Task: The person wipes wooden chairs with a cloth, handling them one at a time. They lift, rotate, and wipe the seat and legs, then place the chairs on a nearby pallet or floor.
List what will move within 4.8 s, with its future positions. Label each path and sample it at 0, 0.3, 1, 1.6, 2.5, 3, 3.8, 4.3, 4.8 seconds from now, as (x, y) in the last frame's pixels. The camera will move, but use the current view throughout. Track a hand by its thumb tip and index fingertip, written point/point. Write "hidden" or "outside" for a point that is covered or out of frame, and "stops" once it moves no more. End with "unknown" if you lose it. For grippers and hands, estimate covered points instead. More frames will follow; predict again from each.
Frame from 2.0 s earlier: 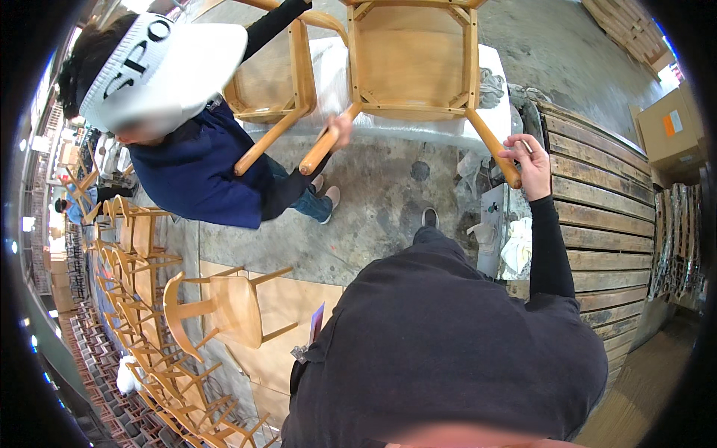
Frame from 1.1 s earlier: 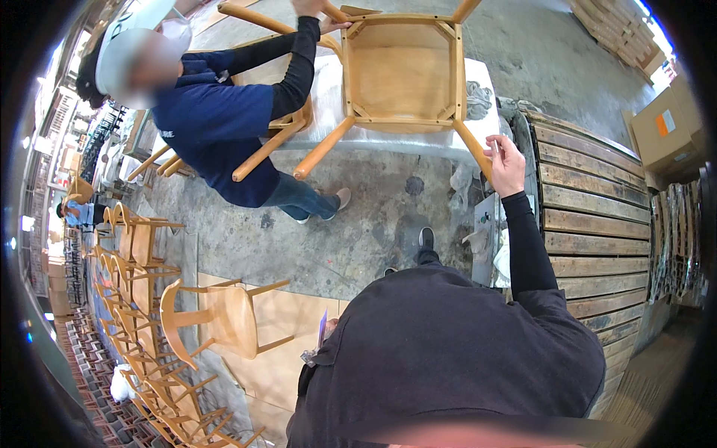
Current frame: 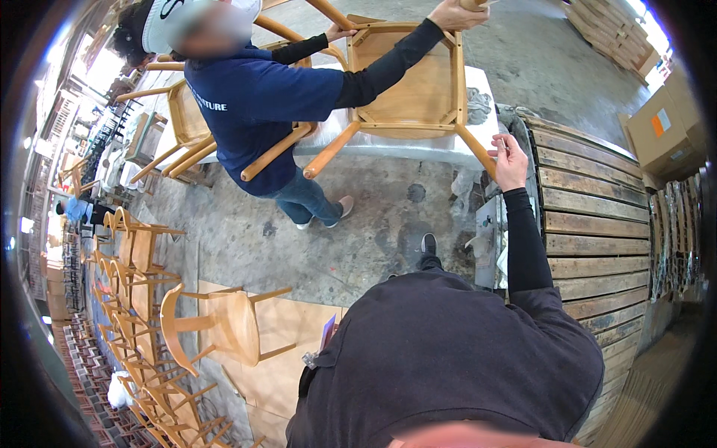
small thin metal tool: (506, 149) (507, 148) (506, 147) (506, 148) (510, 149) (523, 145) (358, 226) (307, 368) hidden
left hand: (347, 318)/(345, 315) (347, 317)/(345, 315) (345, 316)/(343, 316) (348, 315)/(346, 316) (352, 314)/(350, 316) (350, 313)/(349, 315) (276, 344)/(326, 299) (335, 393)/(326, 362) (315, 341)/(306, 330)
right hand: (499, 139)/(495, 137) (501, 140)/(498, 138) (499, 139)/(496, 138) (500, 140)/(496, 139) (507, 142)/(505, 134) (516, 135)/(513, 126) (369, 220)/(359, 214) (336, 353)/(320, 354) (359, 384)/(348, 381)

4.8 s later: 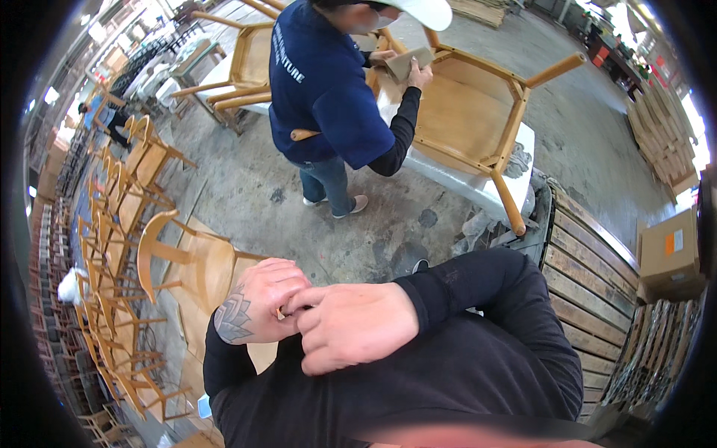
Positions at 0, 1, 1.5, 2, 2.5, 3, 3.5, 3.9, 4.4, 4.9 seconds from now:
grey wiping cloth: (518, 160) (518, 160) (518, 160) (518, 160) (524, 176) (494, 172) (496, 227) (488, 182) (492, 212) (485, 236)
left hand: (303, 310)/(301, 297) (322, 252)/(322, 263) (393, 236)/(394, 235) (415, 222)/(413, 224) (428, 210)/(427, 212) (424, 210)/(425, 212) (436, 210)/(437, 213) (514, 244)/(534, 219) (524, 236)/(536, 180) (522, 235)/(534, 176)
right hand: (334, 366)/(324, 359) (510, 200)/(509, 194) (519, 188)/(517, 189) (509, 165)/(508, 157) (536, 168)/(529, 170) (492, 169)/(505, 173) (520, 213)/(509, 212) (496, 171)/(491, 172) (492, 190)/(485, 191) (483, 201)/(492, 196)

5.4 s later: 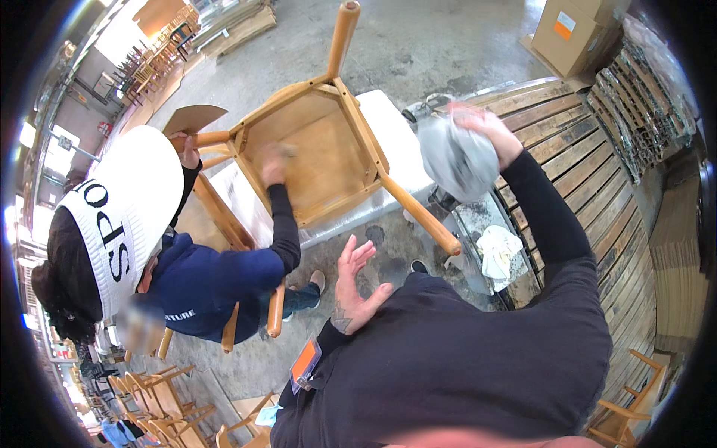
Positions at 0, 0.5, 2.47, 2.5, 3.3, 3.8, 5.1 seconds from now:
grey wiping cloth: (457, 155) (336, 58) (237, 155) (233, 154) (283, 254) (286, 239) (292, 237)
left hand: (393, 286)/(354, 237) (338, 256)/(307, 228) (264, 310)/(254, 308) (262, 310)/(251, 309) (244, 329)/(236, 320) (253, 318)/(247, 313) (263, 306)/(264, 305)
right hand: (456, 129)/(449, 112) (325, 48)/(359, 20) (214, 147)/(201, 115) (215, 147)/(204, 113) (290, 257)/(273, 263) (294, 240)/(276, 245) (295, 235)/(277, 239)

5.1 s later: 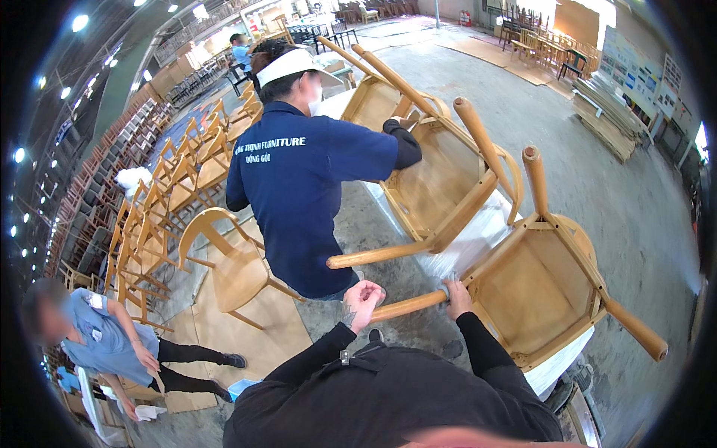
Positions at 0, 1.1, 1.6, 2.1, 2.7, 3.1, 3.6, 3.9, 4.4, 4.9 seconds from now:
grey wiping cloth: (447, 291) (337, 273) (330, 276) (408, 253) (491, 179) (491, 161) (476, 230) (390, 303) (440, 255) (463, 262)
left hand: (378, 290)/(379, 290) (311, 252)/(326, 247) (312, 256)/(324, 252) (315, 256)/(320, 254) (335, 257)/(335, 255) (339, 256)/(340, 255) (339, 259)/(342, 254) (328, 301)/(343, 285) (440, 248)/(439, 245) (520, 222)/(521, 186)
right hand: (451, 298)/(445, 281) (355, 281)/(337, 260) (350, 279)/(340, 264) (416, 242)/(419, 224) (479, 156)/(487, 138) (472, 142)/(484, 123) (472, 206)/(480, 200) (389, 265)/(390, 259) (393, 364)/(416, 358) outside

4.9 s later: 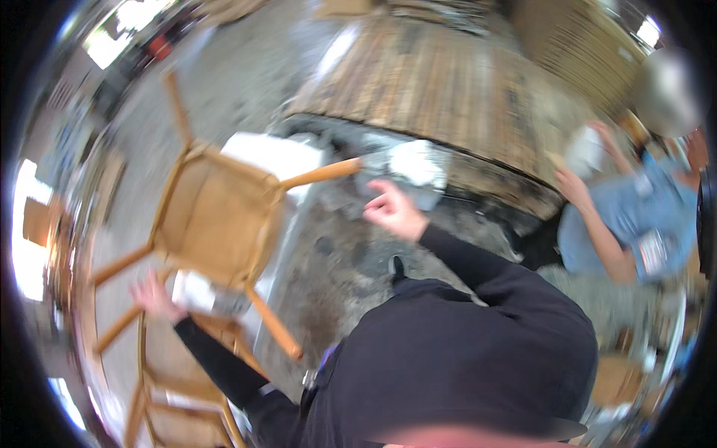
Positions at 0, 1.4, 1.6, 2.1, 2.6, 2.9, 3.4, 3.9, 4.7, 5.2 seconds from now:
wooden chair with curved backrest: (218, 218) (197, 191) (191, 182) (198, 154) (214, 152) (215, 148) (256, 132) (395, 98) (437, 94) (471, 68)
left hand: (152, 270)/(135, 279) (211, 212)/(196, 218) (179, 150)/(165, 154) (169, 261)/(172, 264) (163, 239)/(163, 232) (153, 231)/(154, 226) (146, 206)/(141, 199) (206, 128)/(202, 116) (320, 22)/(322, 10) outside
right hand: (369, 216)/(370, 189) (216, 232)/(202, 243) (200, 196)/(201, 212) (196, 106)/(204, 105) (208, 104)/(218, 106) (214, 111)/(223, 115) (274, 49)/(276, 55) (485, 29)/(487, 38) (510, 72)/(500, 74) (516, 93)/(515, 92)

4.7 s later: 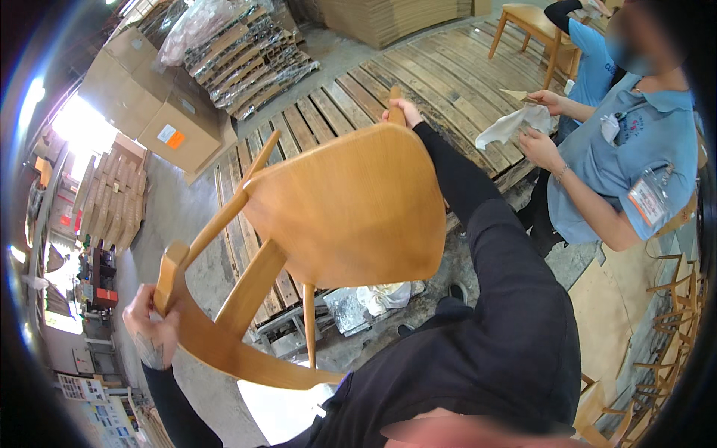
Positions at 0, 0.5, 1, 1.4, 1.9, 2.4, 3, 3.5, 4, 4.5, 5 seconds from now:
wooden chair with curved backrest: (347, 207) (346, 155) (340, 130) (341, 120) (346, 112) (374, 81) stops
left hand: (172, 307)/(158, 294) (170, 118)/(161, 102) (187, 179)/(174, 165) (209, 116)/(206, 124) (228, 98)/(224, 111) (305, 224)/(300, 216) (400, 389)/(400, 386) (444, 353)/(439, 355) (442, 386)/(442, 385) (482, 432)/(484, 432) outside
right hand: (391, 98)/(384, 110) (420, 120)/(415, 114) (391, 101)/(395, 94) (394, 83)/(396, 79) (439, 162)/(442, 159) (481, 276)/(484, 277) (444, 266)/(445, 258) (509, 260)/(512, 258) (485, 268)/(477, 266) (442, 334)/(444, 331) (420, 381)/(429, 374)

